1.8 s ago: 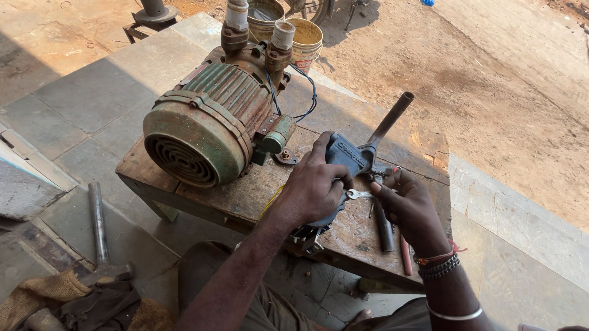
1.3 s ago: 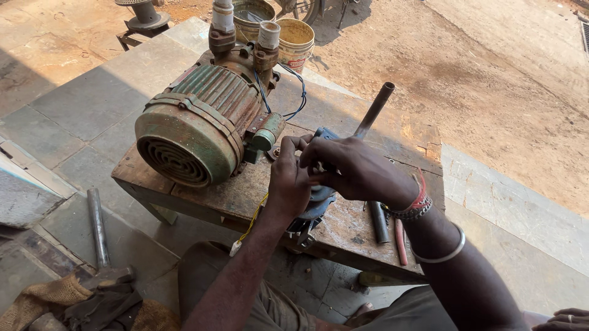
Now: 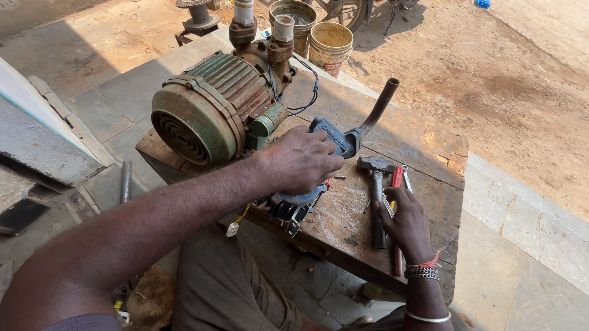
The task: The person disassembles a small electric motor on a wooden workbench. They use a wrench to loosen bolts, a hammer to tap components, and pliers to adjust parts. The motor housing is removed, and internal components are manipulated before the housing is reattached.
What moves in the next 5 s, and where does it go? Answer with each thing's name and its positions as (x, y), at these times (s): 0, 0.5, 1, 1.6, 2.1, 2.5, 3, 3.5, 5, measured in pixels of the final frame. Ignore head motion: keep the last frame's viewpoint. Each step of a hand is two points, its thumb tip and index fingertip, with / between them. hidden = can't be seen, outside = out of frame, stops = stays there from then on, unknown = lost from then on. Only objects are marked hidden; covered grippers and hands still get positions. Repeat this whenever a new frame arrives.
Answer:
left hand: (336, 176)/(324, 165) (338, 175)/(321, 167) (335, 177)/(312, 166) (342, 172)/(334, 161) (345, 182)/(324, 171) (342, 182)/(320, 172) (343, 181)/(319, 172) (338, 178)/(321, 167) (334, 178)/(324, 170)
right hand: (378, 205)/(388, 194) (376, 206)/(385, 195) (373, 206)/(381, 196) (370, 206)/(378, 199) (365, 206)/(374, 196) (363, 208)/(372, 197) (363, 211)/(369, 200) (362, 214)/(367, 203) (306, 221)/(322, 190)

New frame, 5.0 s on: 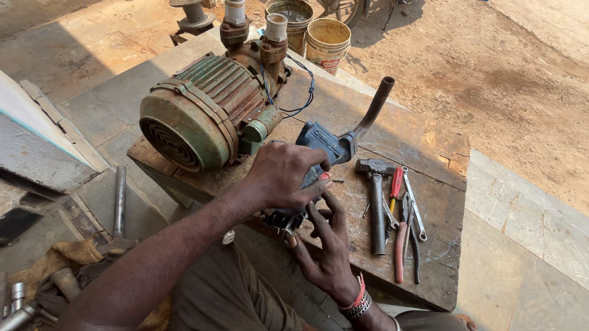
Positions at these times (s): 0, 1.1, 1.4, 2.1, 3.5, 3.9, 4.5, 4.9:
small blue pump motor with pink cover and bent pipe: (308, 173) (311, 172) (311, 172) (311, 169) (319, 163) (321, 160) (296, 158) (320, 169)
left hand: (325, 183)/(314, 175) (330, 179)/(306, 170) (335, 165)/(319, 158) (327, 174)/(326, 158) (238, 139)/(285, 130) (318, 194)/(294, 141) (319, 199)/(294, 180) (298, 174)/(292, 163)
right hand: (298, 228)/(313, 195) (311, 212)/(321, 188) (312, 212)/(319, 189) (346, 206)/(345, 199) (363, 206)/(378, 183) (347, 129)/(351, 120) (324, 144)/(337, 92) (353, 203)/(356, 153)

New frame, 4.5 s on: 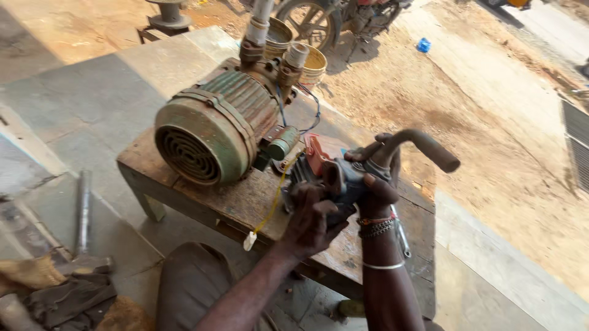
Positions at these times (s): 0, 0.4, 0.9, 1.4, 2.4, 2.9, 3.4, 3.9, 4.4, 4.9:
small blue pump motor with pink cover and bent pipe: (333, 182) (353, 192) (348, 201) (350, 200) (338, 206) (342, 203) stops
small sledge hammer with steel handle: (388, 213) (388, 213) (388, 213) (388, 213) (413, 278) (363, 255) (359, 254) (360, 240) (363, 240) (355, 245)
left hand: (347, 220)/(332, 203) (333, 196)/(327, 186) (343, 198)/(318, 170) (355, 218)/(337, 174) (367, 179)/(332, 184) (356, 186)/(350, 175) (359, 184)/(349, 176) (356, 184)/(349, 175) (354, 183)/(345, 176) (353, 178)/(348, 172)
right hand: (367, 173)/(377, 126) (381, 225)/(385, 180) (390, 183)/(382, 168) (413, 216)/(415, 211) (407, 281)/(408, 249) (359, 268)/(360, 235) (359, 253)/(370, 217) (355, 251)/(361, 225) (350, 251)/(356, 223) (353, 247)/(365, 214)

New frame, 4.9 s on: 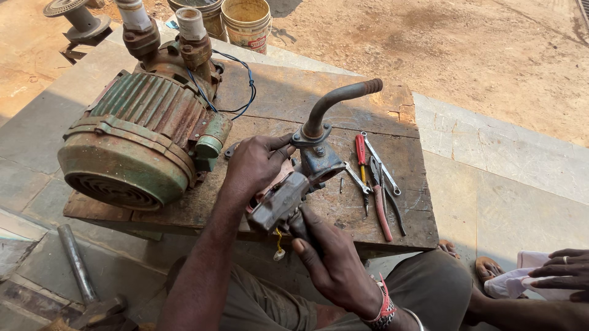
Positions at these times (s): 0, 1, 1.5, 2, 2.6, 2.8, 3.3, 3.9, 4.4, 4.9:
small sledge hammer with steel handle: (300, 227) (290, 230) (306, 206) (299, 204) (289, 218) (308, 204) (398, 209) (428, 220) (418, 221) (413, 218)
left hand: (294, 150)/(291, 143) (294, 146)/(291, 140) (288, 148)/(287, 140) (284, 143)/(282, 138) (282, 142)/(283, 135) (283, 142)/(284, 132) (284, 146)/(286, 135) (290, 146)/(295, 141) (355, 168)/(330, 133) (269, 208)/(293, 178)
right hand: (298, 229)/(304, 189) (294, 229)/(297, 190) (300, 220)/(307, 185) (290, 218)/(293, 178) (287, 208)/(291, 168) (302, 214)/(309, 179) (396, 210)/(385, 194) (431, 205)/(427, 200) (416, 204)/(414, 210) (409, 202)/(404, 200)

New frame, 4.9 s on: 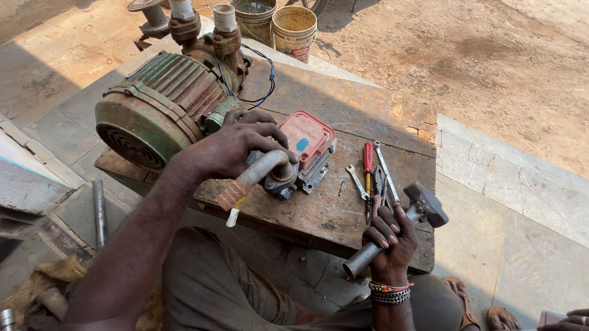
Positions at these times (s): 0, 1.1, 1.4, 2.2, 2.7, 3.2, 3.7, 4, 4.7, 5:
small sledge hammer with steel handle: (403, 223) (312, 192) (344, 185) (318, 199) (350, 194) (321, 194) (350, 194) (361, 190) (357, 184) (322, 192)
left hand: (262, 184)/(289, 160) (277, 170)/(274, 142) (276, 174)/(274, 146) (277, 172)/(270, 144) (276, 178)/(273, 146) (276, 176)/(269, 145) (271, 176)/(269, 145) (275, 179)/(273, 146) (274, 175)/(275, 143) (276, 175)/(269, 144)
right hand: (405, 209)/(399, 205) (319, 187)/(308, 180) (350, 180)/(331, 171) (323, 192)/(306, 185) (351, 185)/(332, 174) (325, 192)/(310, 181) (358, 186)/(343, 170) (363, 182)/(338, 180) (358, 184)/(339, 180) (325, 187)/(310, 183)

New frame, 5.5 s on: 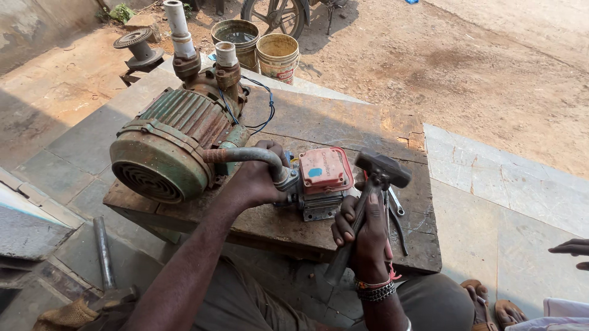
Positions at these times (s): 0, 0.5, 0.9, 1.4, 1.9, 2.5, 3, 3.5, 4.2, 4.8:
small sledge hammer with steel handle: (368, 200) (332, 210) (333, 208) (357, 200) (384, 199) (334, 208) (354, 201) (380, 196) (354, 200) (352, 198)
right hand: (367, 192)/(347, 181) (354, 197)/(339, 188) (352, 198)/(337, 195) (358, 197)/(335, 191) (385, 195)/(359, 192) (338, 209)/(325, 203) (353, 195)/(333, 191) (379, 191)/(357, 183) (352, 197)/(335, 193) (372, 186)/(356, 182)

